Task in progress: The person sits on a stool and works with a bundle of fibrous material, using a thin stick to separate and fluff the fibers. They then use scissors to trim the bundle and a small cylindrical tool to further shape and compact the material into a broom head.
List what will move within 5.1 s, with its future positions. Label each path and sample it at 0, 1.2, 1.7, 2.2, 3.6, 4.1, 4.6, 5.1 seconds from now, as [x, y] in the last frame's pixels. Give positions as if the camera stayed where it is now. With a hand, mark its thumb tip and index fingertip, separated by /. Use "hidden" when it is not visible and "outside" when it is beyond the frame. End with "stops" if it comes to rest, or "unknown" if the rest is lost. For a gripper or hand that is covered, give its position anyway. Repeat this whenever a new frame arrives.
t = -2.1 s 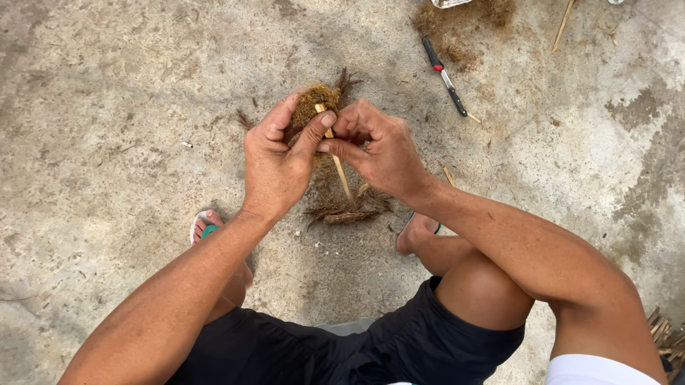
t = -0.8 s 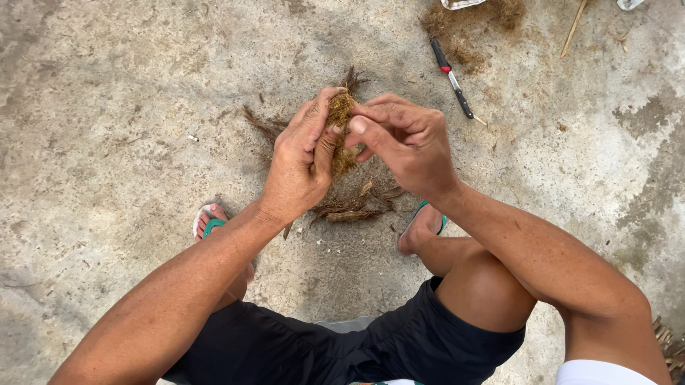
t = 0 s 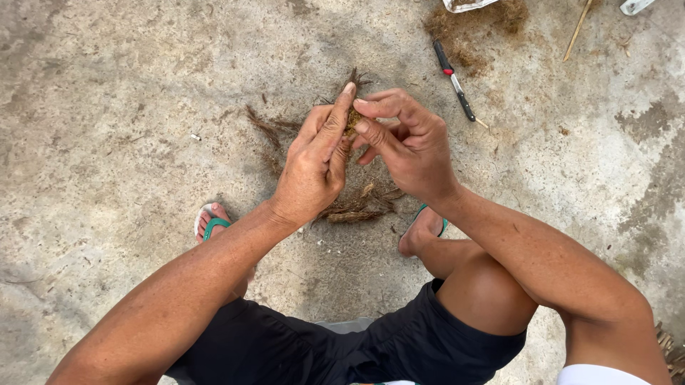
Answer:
brown fiber bundle: [351, 123] [356, 114] [349, 114] [346, 118] [366, 112] [365, 121] [364, 122] [315, 89]
thin bamboo stick: hidden [313, 188] [329, 176] [326, 186] [336, 176] [336, 167] [336, 159] [337, 151]
left hand: [347, 139]/[352, 87] [350, 120]/[347, 118] [354, 132]/[355, 97] [356, 136]/[362, 116] [351, 124]/[357, 100] [369, 149]/[366, 125] [365, 147]/[358, 118] [320, 102]/[332, 95]
right hand: [361, 127]/[354, 109] [366, 121]/[367, 99] [363, 124]/[358, 104] [363, 130]/[356, 110] [375, 121]/[380, 91] [382, 128]/[389, 100] [370, 143]/[372, 85] [356, 136]/[364, 67]

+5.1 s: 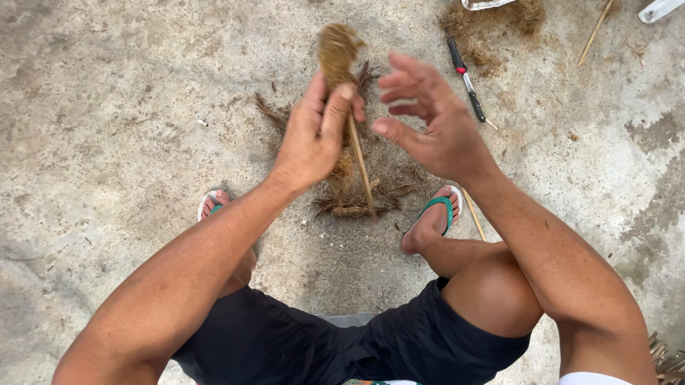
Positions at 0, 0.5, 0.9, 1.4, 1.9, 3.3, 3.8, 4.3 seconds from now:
brown fiber bundle: [338, 80] [298, 86] [289, 86] [305, 78] [279, 70] [222, 56] [266, 67] [289, 75]
thin bamboo stick: [355, 144] [340, 91] [355, 75] [354, 74] [369, 72] [388, 78] [379, 84] [342, 81]
left hand: [343, 93]/[355, 87] [271, 51]/[299, 48] [246, 48]/[267, 53] [338, 96]/[299, 83] [296, 61]/[287, 77] [238, 48]/[243, 66] [289, 73]/[291, 78] [318, 97]/[306, 104]
right hand: [378, 130]/[391, 60] [379, 130]/[368, 115] [349, 151]/[351, 116] [355, 129]/[357, 117] [369, 117]/[371, 122] [412, 110]/[418, 109] [395, 109]/[396, 104] [340, 130]/[338, 92]

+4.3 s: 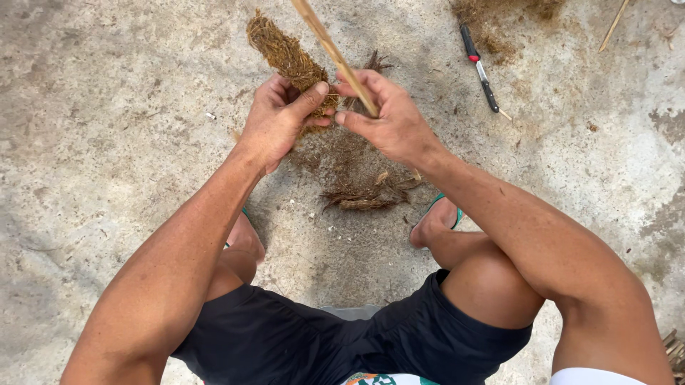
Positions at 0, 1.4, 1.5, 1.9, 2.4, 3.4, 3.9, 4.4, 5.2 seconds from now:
brown fiber bundle: [291, 64] [230, 37] [224, 37] [206, 35] [210, 41] [318, 83] [303, 80] [280, 68] [278, 70]
thin bamboo stick: [345, 70] [329, 97] [326, 100] [321, 110] [332, 120] [336, 83] [335, 81] [365, 81] [411, 88]
small loose clump of brown fiber: hidden hidden hidden hidden hidden hidden hidden [371, 124] [370, 106]
left hand: [320, 86]/[309, 94] [254, 41]/[256, 51] [247, 41]/[247, 51] [217, 30]/[228, 51] [202, 24]/[217, 40] [322, 80]/[331, 86] [290, 61]/[302, 72] [278, 53]/[281, 59] [282, 59]/[277, 68]
right hand: [342, 120]/[341, 81] [356, 130]/[360, 129] [354, 135]/[357, 135] [353, 139]/[353, 139] [363, 143]/[364, 140] [342, 123]/[340, 101] [349, 120]/[352, 132] [359, 131]/[356, 101] [386, 89]/[391, 98]

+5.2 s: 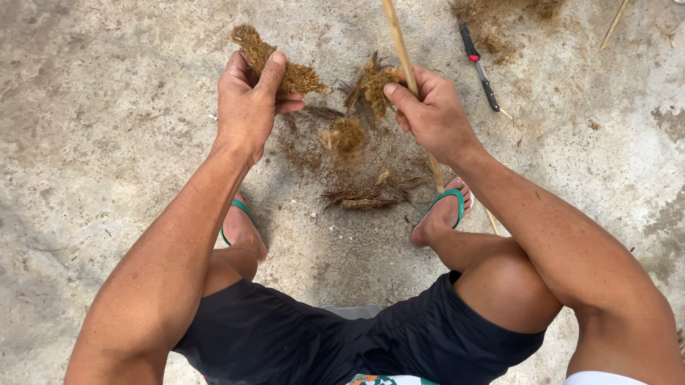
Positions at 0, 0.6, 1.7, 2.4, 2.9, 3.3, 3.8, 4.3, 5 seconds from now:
brown fiber bundle: [275, 66] [265, 70] [272, 79] [308, 88] [301, 82] [292, 77] [301, 85] [247, 65] [179, 83]
thin bamboo stick: [411, 83] [457, 82] [429, 87] [373, 92] [365, 92] [399, 91] [390, 97] [384, 127] [322, 224]
small loose clump of brown fiber: [369, 102] [406, 85] [393, 91] [358, 146] [306, 168] [341, 157] [318, 164] [281, 133] [281, 133]
left hand: [278, 55]/[273, 65] [272, 63]/[263, 67] [280, 79]/[271, 68] [307, 82]/[303, 71] [303, 77]/[304, 59] [293, 75]/[294, 53] [307, 84]/[293, 52] [238, 61]/[219, 33] [166, 76]/[131, 54]
right hand: [386, 85]/[390, 93] [441, 50]/[442, 59] [398, 87]/[392, 85] [352, 108]/[346, 107] [345, 117]/[349, 119] [372, 91]/[372, 101] [363, 100]/[363, 101] [367, 148]/[369, 151] [305, 214]/[305, 219]

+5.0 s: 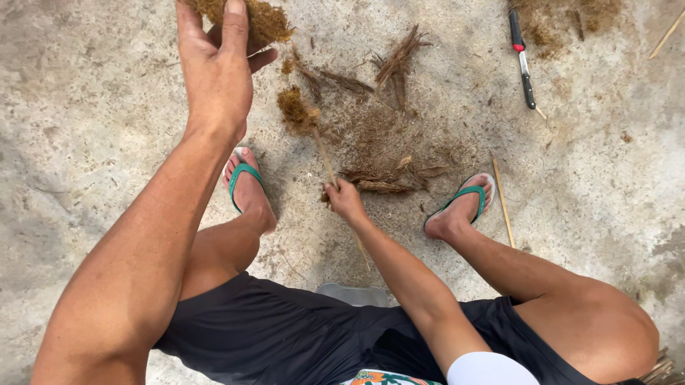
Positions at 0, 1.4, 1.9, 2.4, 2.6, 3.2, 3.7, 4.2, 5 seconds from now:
brown fiber bundle: [244, 15] hidden hidden [326, 6] outside outside outside outside [290, 26]
thin bamboo stick: [341, 198] [345, 156] stops
black and orange scissors: hidden hidden [536, 298] [523, 317] [523, 309] [526, 145] [349, 73] [375, 85] [358, 137]
right hand: [326, 185]/[324, 190] [591, 210]/[594, 217] [505, 295]/[506, 293] [516, 315]/[527, 317] [524, 298]/[528, 298] [532, 163]/[491, 148] [393, 74]/[321, 92] [406, 87]/[359, 92] [387, 174]/[327, 158]

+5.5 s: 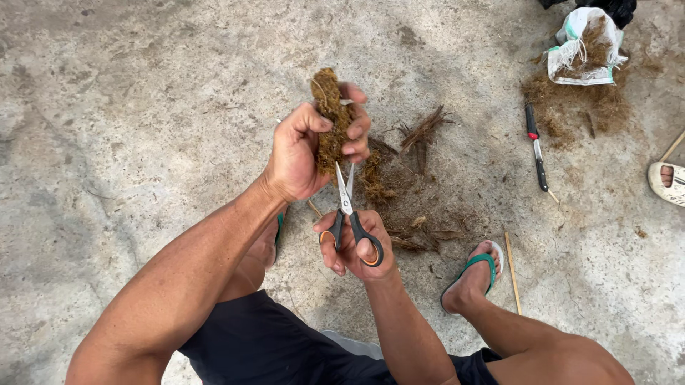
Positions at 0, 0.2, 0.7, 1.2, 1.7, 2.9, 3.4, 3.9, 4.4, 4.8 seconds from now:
brown fiber bundle: [331, 120] [344, 135] [348, 137] [359, 147] [364, 154] [360, 152] [363, 152] [341, 128] [335, 121] [340, 127]
black and orange scissors: [347, 211] [358, 205] [359, 206] [363, 201] [367, 199] [371, 196] [372, 193] [357, 207] [343, 213] [348, 208]
left hand: [324, 122]/[360, 101] [336, 135]/[384, 112] [339, 135]/[395, 111] [356, 147]/[404, 124] [363, 158]/[408, 128] [365, 137]/[397, 128] [383, 143]/[395, 131] [330, 93]/[376, 107] [321, 86]/[370, 95] [328, 92]/[375, 100]
right hand: [369, 243]/[323, 226] [377, 239]/[332, 221] [376, 239]/[332, 219] [371, 241]/[336, 211] [375, 232]/[340, 210] [386, 228]/[347, 211] [381, 219]/[351, 198] [376, 240]/[337, 226] [363, 242]/[327, 233] [361, 240]/[328, 227]

